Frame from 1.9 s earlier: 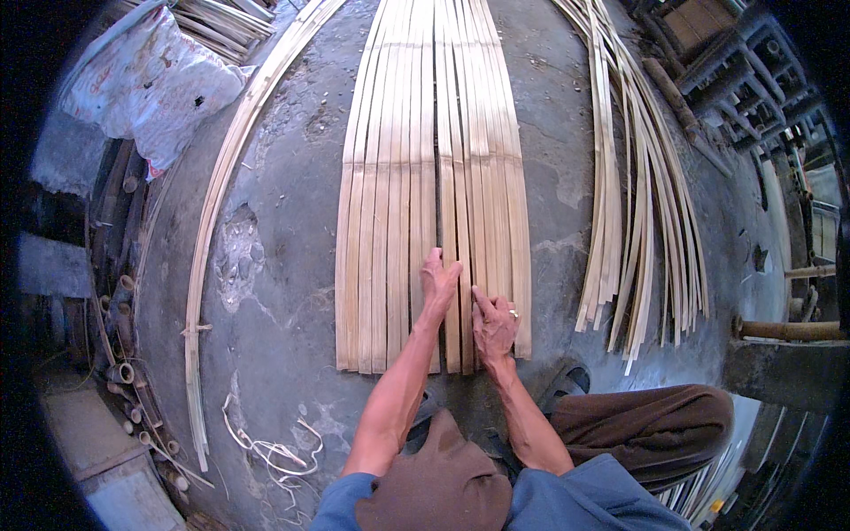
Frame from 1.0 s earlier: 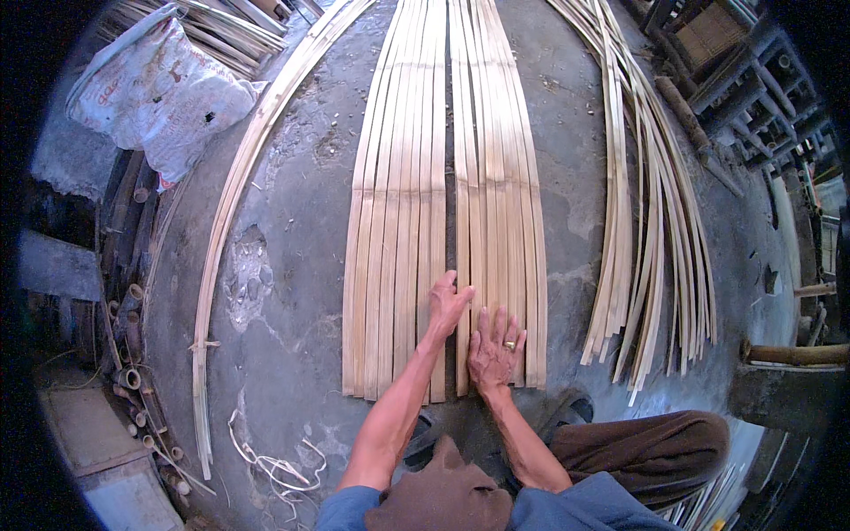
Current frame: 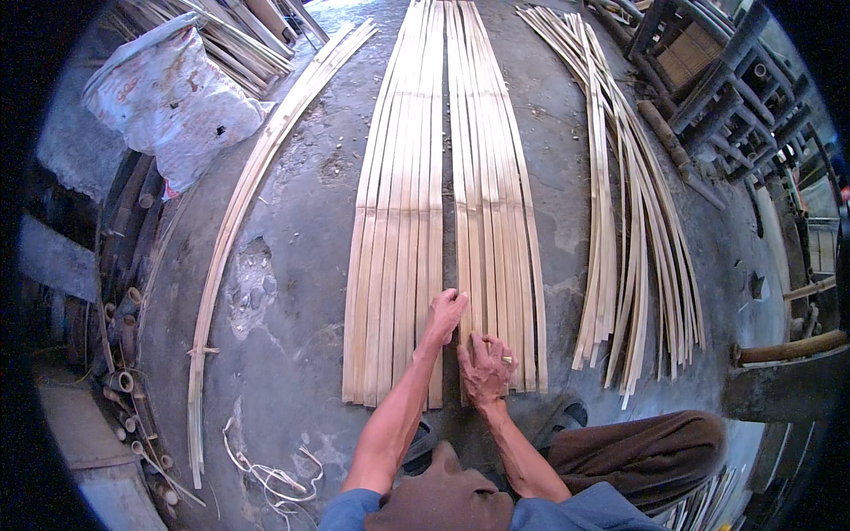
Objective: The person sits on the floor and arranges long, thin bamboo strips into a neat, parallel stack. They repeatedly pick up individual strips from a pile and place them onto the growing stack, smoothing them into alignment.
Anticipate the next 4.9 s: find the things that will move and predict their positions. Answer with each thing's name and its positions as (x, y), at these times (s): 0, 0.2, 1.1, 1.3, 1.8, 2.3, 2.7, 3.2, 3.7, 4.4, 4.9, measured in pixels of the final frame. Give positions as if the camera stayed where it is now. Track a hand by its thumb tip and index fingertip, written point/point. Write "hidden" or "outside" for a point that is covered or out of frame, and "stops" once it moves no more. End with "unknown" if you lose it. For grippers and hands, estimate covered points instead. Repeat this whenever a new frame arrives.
long thin bamboo strip: (461, 206) (464, 208) (444, 204) (458, 208) (457, 210) (446, 217) (442, 218) (449, 216) stops
left hand: (467, 297)/(463, 302) (462, 293)/(464, 303) (449, 299)/(449, 293) (453, 294)/(454, 297) (458, 296)/(458, 296) (461, 303)/(445, 283) (457, 308)/(451, 279) (468, 316)/(469, 288) (483, 325)/(481, 296) (466, 324)/(466, 296) (475, 326)/(474, 298)
right hand: (466, 351)/(482, 333) (462, 354)/(479, 336) (451, 348)/(467, 326) (456, 349)/(472, 330) (446, 349)/(467, 328) (449, 353)/(464, 329) (450, 354)/(459, 329) (461, 343)/(469, 318) (487, 346)/(491, 324) (485, 346)/(491, 328) (491, 340)/(496, 336)

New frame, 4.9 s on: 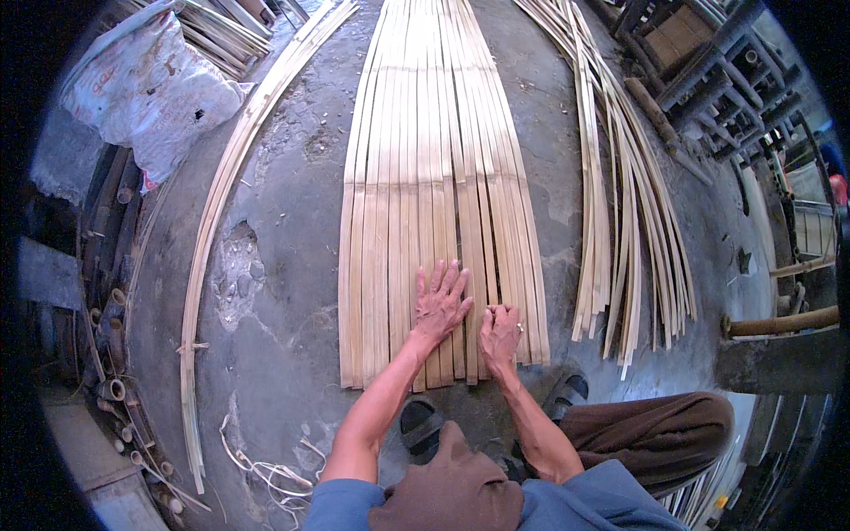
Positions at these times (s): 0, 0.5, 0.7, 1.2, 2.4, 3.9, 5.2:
long thin bamboo strip: (522, 178) (522, 178) (522, 178) (522, 178) (522, 178) (522, 178) (633, 129)
left hand: (469, 301)/(466, 272) (468, 302)/(468, 273) (464, 300)/(466, 274) (458, 295)/(457, 272) (465, 299)/(466, 274) (493, 308)/(499, 284) (429, 400)/(414, 375)
right hand: (485, 314)/(490, 311) (482, 314)/(485, 311) (479, 318)/(486, 308) (467, 335)/(477, 315) (467, 327)/(473, 308) (534, 249)/(537, 240) (650, 273)/(654, 264)

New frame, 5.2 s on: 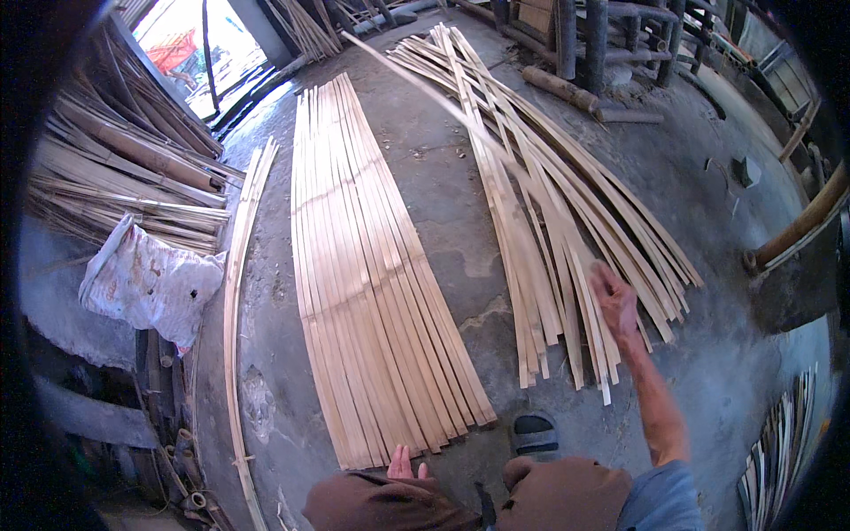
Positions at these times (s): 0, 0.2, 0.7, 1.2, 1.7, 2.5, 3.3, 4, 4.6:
long thin bamboo strip: (494, 145) (539, 147) (553, 164) hidden hidden hidden hidden hidden hidden
long thin bamboo strip: (414, 246) (414, 246) (414, 246) (417, 259) (424, 245) (531, 190) hidden hidden hidden
long thin bamboo strip: (408, 250) (408, 250) (408, 250) (408, 250) (408, 250) (408, 250) (409, 263) (544, 154) (570, 143)
right hand: (592, 279)/(599, 264) (628, 262)/(633, 249) (634, 272)/(639, 260) (466, 356)/(472, 345) (475, 340)/(477, 343) (570, 294)/(580, 277) (460, 361)/(461, 350) (617, 235)/(623, 222) (654, 218)/(658, 209)

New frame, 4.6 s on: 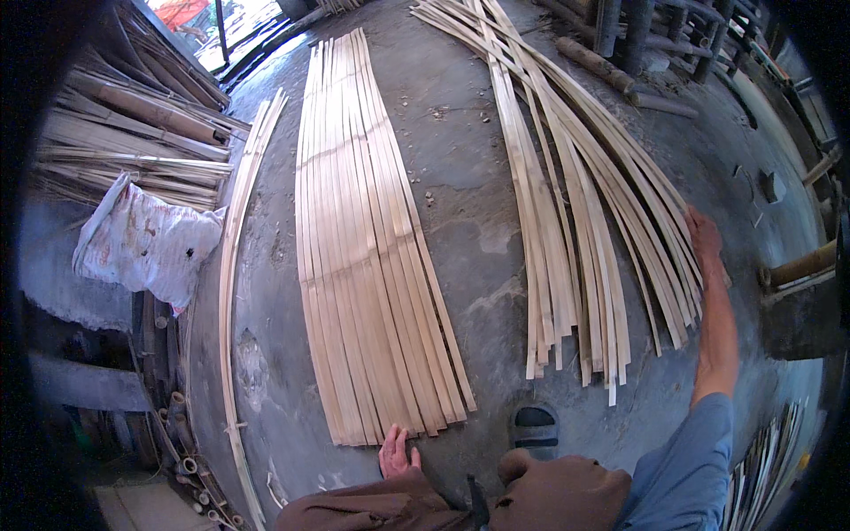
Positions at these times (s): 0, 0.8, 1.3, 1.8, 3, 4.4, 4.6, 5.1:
long thin bamboo strip: (418, 231) (420, 235) (479, 151) (514, 165) hidden hidden hidden hidden
long thin bamboo strip: (409, 235) (409, 235) (409, 235) (409, 235) (527, 155) hidden hidden hidden
long thin bamboo strip: hidden (399, 242) (399, 242) (399, 242) (399, 242) (400, 242) (414, 233) (531, 175)
left hand: (416, 453)/(404, 433) (422, 450)/(409, 430) (421, 449)/(408, 428) (420, 450)/(407, 429) (420, 448)/(408, 428) (421, 448)/(408, 427) (424, 448)/(411, 428) (418, 412)/(407, 394)
right hand: (686, 217)/(691, 207) (453, 330)/(459, 319) (516, 287)/(528, 268) (529, 267)/(539, 253) (573, 272)/(584, 254) (433, 348)/(441, 322) (451, 333)/(454, 327) (569, 294)/(582, 273)

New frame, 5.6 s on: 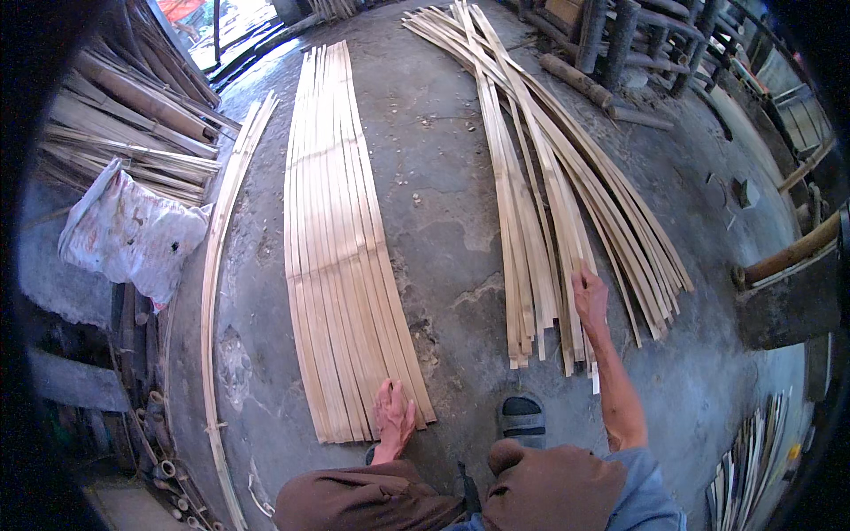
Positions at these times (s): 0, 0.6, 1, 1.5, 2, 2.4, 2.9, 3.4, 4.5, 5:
long thin bamboo strip: (381, 247) (381, 247) (426, 201) (561, 146) (604, 136) (605, 148) hidden hidden hidden hidden
long thin bamboo strip: (372, 251) (372, 251) (372, 251) (372, 251) (372, 251) (372, 251) (372, 251) (399, 237) (525, 152) (505, 163)
left hand: (410, 405)/(398, 385) (416, 402)/(403, 381) (413, 404)/(402, 384) (391, 411)/(380, 391) (392, 421)/(381, 401) (396, 419)/(387, 402) (409, 408)/(394, 393) (415, 408)/(397, 391) (411, 408)/(393, 392) (407, 406)/(391, 391)
right hand: (576, 273)/(583, 259) (420, 356)/(425, 343) (476, 313)/(473, 320) (609, 242)/(618, 228) (659, 226)/(660, 219) (668, 242)/(672, 231) (440, 350)/(447, 352) (450, 335)/(451, 334) (531, 245)/(547, 225) (510, 284)/(526, 262)

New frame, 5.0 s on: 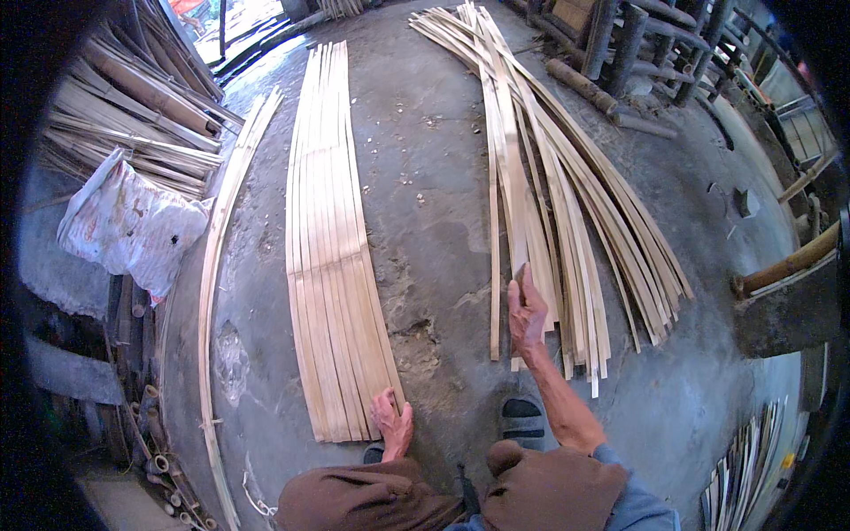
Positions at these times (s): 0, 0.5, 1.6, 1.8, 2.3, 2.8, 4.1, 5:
long thin bamboo strip: (513, 166) (521, 159) (499, 175) (495, 185) hidden hidden hidden hidden
long thin bamboo strip: (364, 252) (364, 252) (364, 252) (364, 252) (390, 226) (529, 154) hidden hidden
long thin bamboo strip: (356, 256) (356, 256) (356, 256) (356, 256) (356, 256) (356, 256) (365, 254) (486, 159)
left hand: (407, 406)/(391, 391) (405, 407)/(390, 393) (406, 407)/(392, 392) (406, 405)/(391, 392) (433, 405)/(415, 388) (429, 412)/(422, 400) (407, 392)/(392, 380) (385, 394)/(366, 382)
right hand: (514, 286)/(530, 265) (515, 274)/(533, 253) (500, 291)/(516, 278) (498, 295)/(514, 273) (427, 343)/(426, 340) (568, 271)/(577, 259) (467, 352)/(461, 338) (507, 300)/(512, 306)

